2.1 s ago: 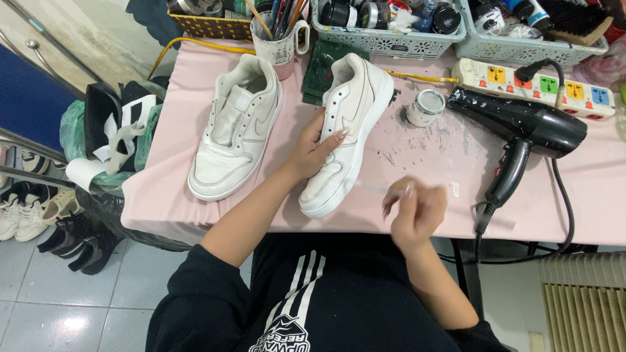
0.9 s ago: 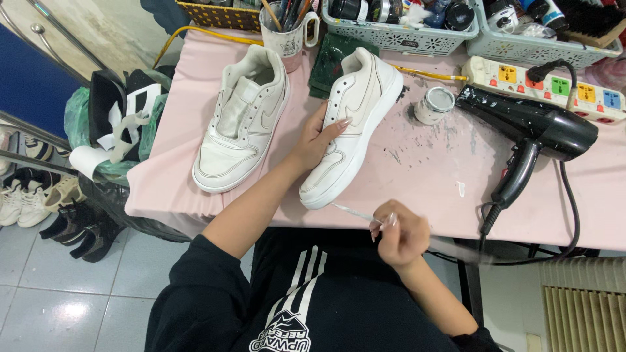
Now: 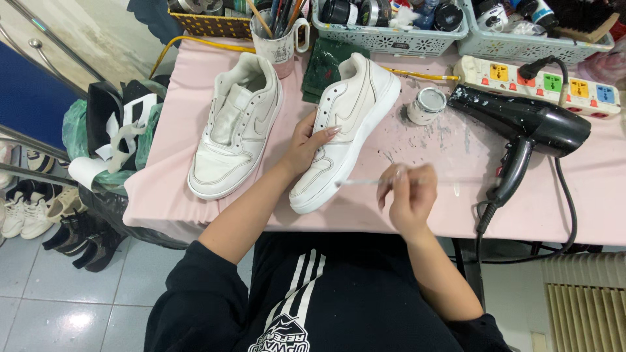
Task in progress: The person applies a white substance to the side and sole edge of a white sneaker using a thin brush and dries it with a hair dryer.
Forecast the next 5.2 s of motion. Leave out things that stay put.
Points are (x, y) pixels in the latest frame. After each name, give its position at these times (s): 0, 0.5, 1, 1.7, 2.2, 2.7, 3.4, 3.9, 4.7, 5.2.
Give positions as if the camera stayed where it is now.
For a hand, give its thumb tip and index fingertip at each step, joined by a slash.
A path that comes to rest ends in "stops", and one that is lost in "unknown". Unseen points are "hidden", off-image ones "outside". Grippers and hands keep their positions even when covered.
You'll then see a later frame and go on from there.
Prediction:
white sneaker: (347, 130) (348, 131) (344, 130) (341, 129) (343, 136) (346, 138) (344, 133) (344, 127) (355, 106) (360, 106)
thin paintbrush: (416, 181) (407, 185) (451, 135) (529, 93) (465, 87) (503, 100) (510, 103) (476, 96) (502, 108) (449, 186)
left hand: (332, 132)/(339, 114) (334, 133)/(340, 116) (328, 128)/(335, 111) (317, 124)/(325, 105) (330, 137)/(338, 123) (334, 141)/(342, 121) (331, 123)/(335, 103) (334, 116)/(337, 95) (362, 101)/(359, 92) (365, 102)/(367, 83)
right hand: (400, 173)/(404, 178) (390, 164)/(397, 170) (434, 120)/(433, 121) (524, 82)/(520, 94) (447, 89)/(453, 94) (481, 87)/(481, 100) (508, 90)/(504, 101) (455, 95)/(462, 101) (496, 96)/(496, 102) (430, 177)/(432, 179)

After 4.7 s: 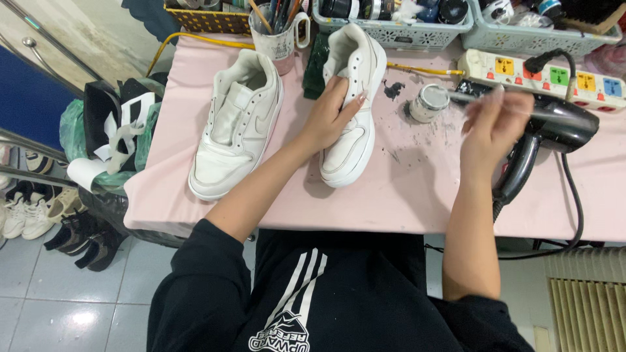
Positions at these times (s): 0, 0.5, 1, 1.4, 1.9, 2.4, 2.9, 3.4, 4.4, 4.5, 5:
thin paintbrush: (501, 106) (447, 186) (427, 193) (420, 199) (426, 207) (423, 212) (388, 219) (384, 218) (424, 198) (426, 192) (430, 174)
left hand: (359, 100)/(356, 90) (363, 101)/(364, 81) (353, 95)/(354, 82) (350, 94)/(352, 79) (347, 93)/(349, 77) (347, 91)/(347, 75) (348, 93)/(348, 77) (350, 94)/(349, 81) (349, 97)/(350, 83) stops
right hand: (494, 94)/(495, 100) (428, 177)/(430, 179) (409, 182)/(413, 185) (395, 180)/(398, 182) (398, 180)/(391, 191) (400, 198)/(396, 195) (365, 205)/(370, 205) (360, 199)/(363, 202) (396, 179)/(399, 179) (402, 173)/(407, 174) (407, 158)/(408, 159)

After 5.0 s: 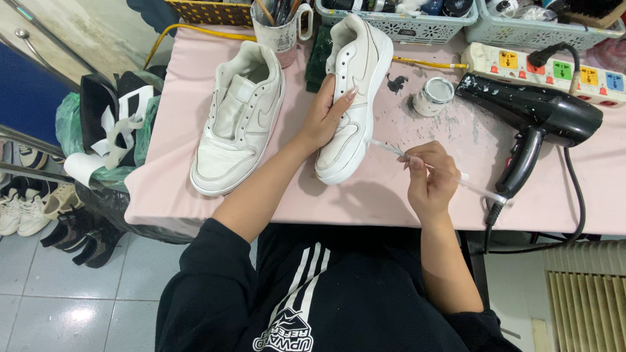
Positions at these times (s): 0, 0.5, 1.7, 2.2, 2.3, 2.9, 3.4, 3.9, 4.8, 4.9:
white sneaker: (355, 98) (354, 100) (352, 101) (353, 101) (353, 100) (353, 101) (352, 102) (365, 86) (307, 106) (304, 106)
thin paintbrush: (438, 171) (424, 187) (438, 194) (429, 193) (434, 197) (433, 187) (478, 176) (445, 151) (390, 110) (390, 110)
black hair dryer: (536, 110) (536, 110) (536, 110) (536, 110) (536, 110) (536, 110) (536, 110) (536, 110) (561, 109) (588, 98)
left hand: (352, 94)/(355, 79) (348, 97)/(351, 72) (341, 99)/(344, 74) (342, 99)/(344, 74) (342, 98)/(346, 76) (340, 101)/(344, 78) (341, 98)/(346, 79) (364, 113)/(358, 92) (328, 154)/(313, 132) (323, 156)/(309, 134)
right hand: (415, 155)/(415, 156) (403, 177)/(401, 176) (419, 175)/(415, 171) (405, 175)/(405, 175) (412, 179)/(409, 176) (406, 171)/(406, 175) (456, 153)/(457, 150) (401, 106)/(383, 88) (530, 151)/(541, 151) (543, 154)/(560, 150)

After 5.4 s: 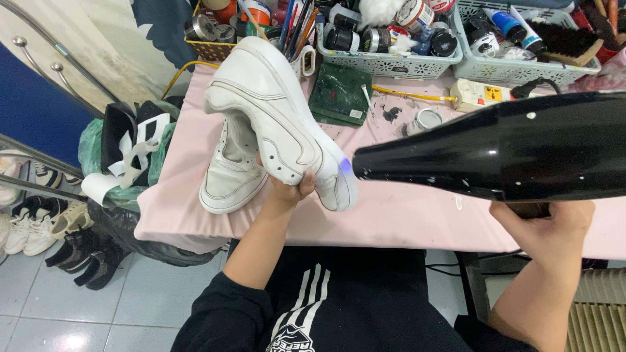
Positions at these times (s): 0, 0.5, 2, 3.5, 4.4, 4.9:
white sneaker: (284, 127) (276, 128) (309, 138) (272, 122) (258, 148) (249, 151)
black hair dryer: (518, 149) (518, 148) (509, 173) (542, 172) (531, 167) (524, 170)
left hand: (310, 168)/(302, 148) (300, 165)/(288, 145) (305, 172)/(299, 137) (313, 153)/(309, 139) (291, 160)/(280, 149) (272, 170)/(243, 158)
right hand: (499, 196)/(519, 182) (502, 194)/(521, 181) (494, 213)/(520, 199) (529, 215)/(549, 205) (492, 208)/(523, 195) (479, 211)/(507, 200)

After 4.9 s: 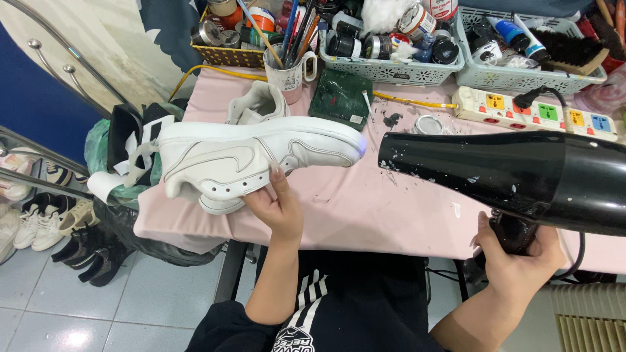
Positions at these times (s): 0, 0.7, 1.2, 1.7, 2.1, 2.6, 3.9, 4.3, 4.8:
white sneaker: (254, 154) (248, 149) (251, 151) (247, 145) (258, 146) (289, 148) (263, 140) (260, 133) (276, 137)
black hair dryer: (528, 178) (501, 190) (502, 188) (519, 195) (521, 189) (514, 163) (519, 194) (523, 196) (525, 192)
left hand: (277, 172)/(249, 160) (248, 171)/(225, 161) (249, 175)/(226, 164) (286, 171)/(281, 158) (307, 178)/(306, 166) (328, 187)/(330, 177) (268, 158)/(251, 146) (282, 160)/(267, 146) (312, 173)/(312, 160)
right hand: (482, 219)/(511, 208) (459, 220)/(480, 213) (456, 220)/(473, 215) (475, 225)/(500, 214) (479, 226)/(511, 210) (475, 203)/(501, 192) (481, 230)/(504, 219) (488, 230)/(511, 221) (492, 225)/(510, 220)

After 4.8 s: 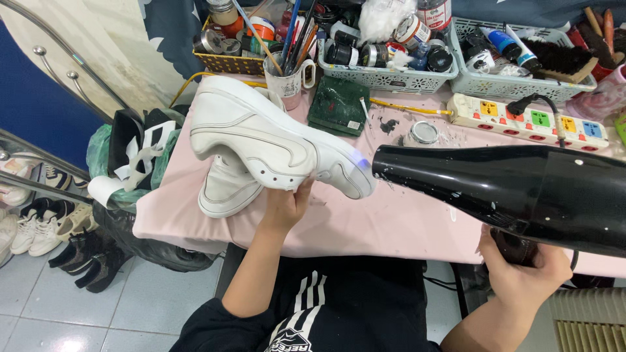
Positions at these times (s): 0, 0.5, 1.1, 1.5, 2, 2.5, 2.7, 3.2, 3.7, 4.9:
white sneaker: (278, 140) (306, 152) (290, 147) (276, 142) (265, 142) (273, 143) (284, 146) (322, 159) (302, 153) (275, 136)
black hair dryer: (518, 194) (509, 164) (517, 168) (526, 186) (517, 196) (520, 195) (517, 191) (509, 160) (517, 179) (536, 174)
left hand: (312, 175)/(312, 163) (335, 194)/(336, 182) (315, 181)/(314, 169) (299, 169)/(293, 156) (276, 165)/(255, 149) (298, 177)/(295, 162) (316, 184)/(316, 173) (343, 203)/(342, 186) (321, 186)/(317, 169) (286, 154)/(272, 138)
right hand: (487, 226)/(505, 221) (475, 206)/(493, 199) (489, 212)/(506, 206) (499, 228)/(516, 225) (483, 235)/(505, 225) (490, 233)/(508, 227) (487, 229)/(505, 224) (480, 203)/(499, 195) (495, 223)/(513, 218) (496, 212)/(517, 210)

